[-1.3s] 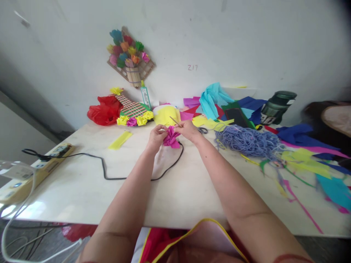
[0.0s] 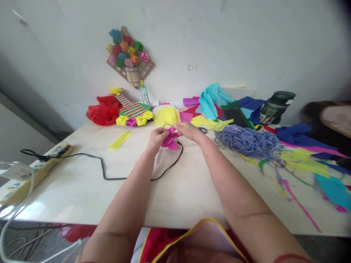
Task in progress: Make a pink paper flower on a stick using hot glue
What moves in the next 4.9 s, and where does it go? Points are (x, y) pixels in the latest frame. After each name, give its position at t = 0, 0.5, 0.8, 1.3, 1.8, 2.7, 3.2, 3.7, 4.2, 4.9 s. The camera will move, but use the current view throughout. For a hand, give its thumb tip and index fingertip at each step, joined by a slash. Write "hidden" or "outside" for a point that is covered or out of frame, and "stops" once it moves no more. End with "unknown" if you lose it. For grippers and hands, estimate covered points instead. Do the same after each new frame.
right hand: (173, 124)/(179, 132) (173, 129)/(170, 131) (171, 129)/(169, 132) (172, 132)/(168, 132) (173, 130)/(168, 130) (172, 129)/(171, 133) (172, 130)/(171, 132) (172, 131)/(172, 133) (173, 132)/(174, 134) (173, 133)/(173, 136)

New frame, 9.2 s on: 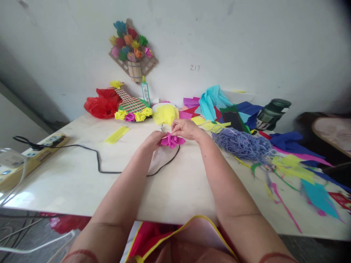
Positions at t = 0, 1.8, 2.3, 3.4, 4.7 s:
pink paper flower: (172, 141) (172, 135) stops
thin wooden stick: (183, 129) (187, 126) (188, 125) (192, 125) (194, 123)
right hand: (174, 135)/(173, 137) (174, 128)/(175, 132) (174, 129)/(176, 133) (174, 129)/(176, 132) (175, 128)/(176, 127)

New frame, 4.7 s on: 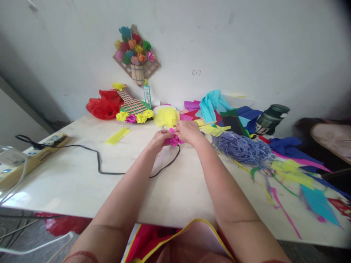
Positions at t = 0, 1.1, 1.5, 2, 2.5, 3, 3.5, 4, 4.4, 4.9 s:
pink paper flower: (173, 138) (171, 137) (172, 131) (172, 130) (170, 130) (171, 130) (172, 129) (172, 130) (172, 130) (169, 128)
thin wooden stick: (195, 126) (191, 126) (200, 128) (201, 125) (200, 125) (198, 124) (199, 124) (200, 125) (200, 125) (203, 124)
left hand: (176, 136)/(172, 135) (173, 134)/(170, 134) (175, 132)/(172, 130) (174, 131)/(170, 128) (173, 131)/(170, 129) (173, 130)/(168, 128) (173, 130)/(169, 128) (173, 130)/(170, 126) (172, 129)/(169, 126) (168, 128)/(166, 125)
right hand: (176, 131)/(176, 130) (174, 130)/(173, 131) (175, 129)/(174, 130) (175, 127)/(174, 130) (174, 127)/(174, 130) (177, 125)/(175, 128) (179, 125)/(179, 127) (181, 125)/(181, 127) (181, 125)/(181, 127) (189, 121)/(187, 122)

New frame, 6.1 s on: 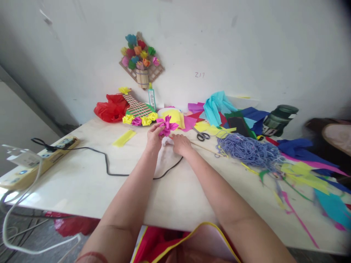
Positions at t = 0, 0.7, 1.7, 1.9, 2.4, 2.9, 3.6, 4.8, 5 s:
white hot glue gun: (171, 141) (181, 137) (186, 122) (185, 122) (184, 123) (184, 123) (184, 123) stops
right hand: (175, 144)/(172, 138) (184, 139)/(183, 136) (180, 131)/(186, 132) (180, 132)/(185, 132) (181, 132)/(184, 132) (181, 132)/(184, 132) (181, 131)/(185, 131) (181, 131)/(185, 130) (182, 130)/(183, 127)

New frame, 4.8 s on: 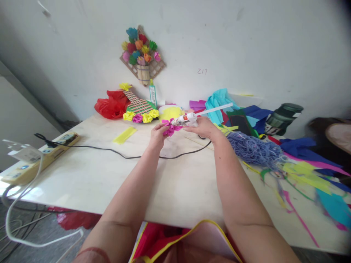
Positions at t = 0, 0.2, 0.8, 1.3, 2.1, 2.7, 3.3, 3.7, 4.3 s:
pink paper flower: (171, 127) (171, 127) (166, 124) (161, 120) (167, 123) (171, 125) (174, 127) stops
thin wooden stick: hidden hidden hidden hidden (212, 149) (207, 137) (202, 124) (201, 125) (200, 126)
white hot glue gun: (188, 120) (188, 118) (199, 111) (184, 130) (177, 137) (179, 139) stops
left hand: (171, 126)/(167, 125) (170, 126)/(168, 124) (165, 124)/(162, 122) (162, 121)/(157, 119) (168, 124)/(164, 121) (171, 125)/(167, 122) (173, 127)/(170, 125) stops
right hand: (183, 129)/(187, 128) (184, 128)/(185, 125) (190, 115)/(191, 117) (183, 134)/(184, 128) (176, 137)/(178, 135) (200, 142)/(198, 140) (197, 124)/(195, 125) (194, 125)/(192, 125) (193, 126)/(191, 127)

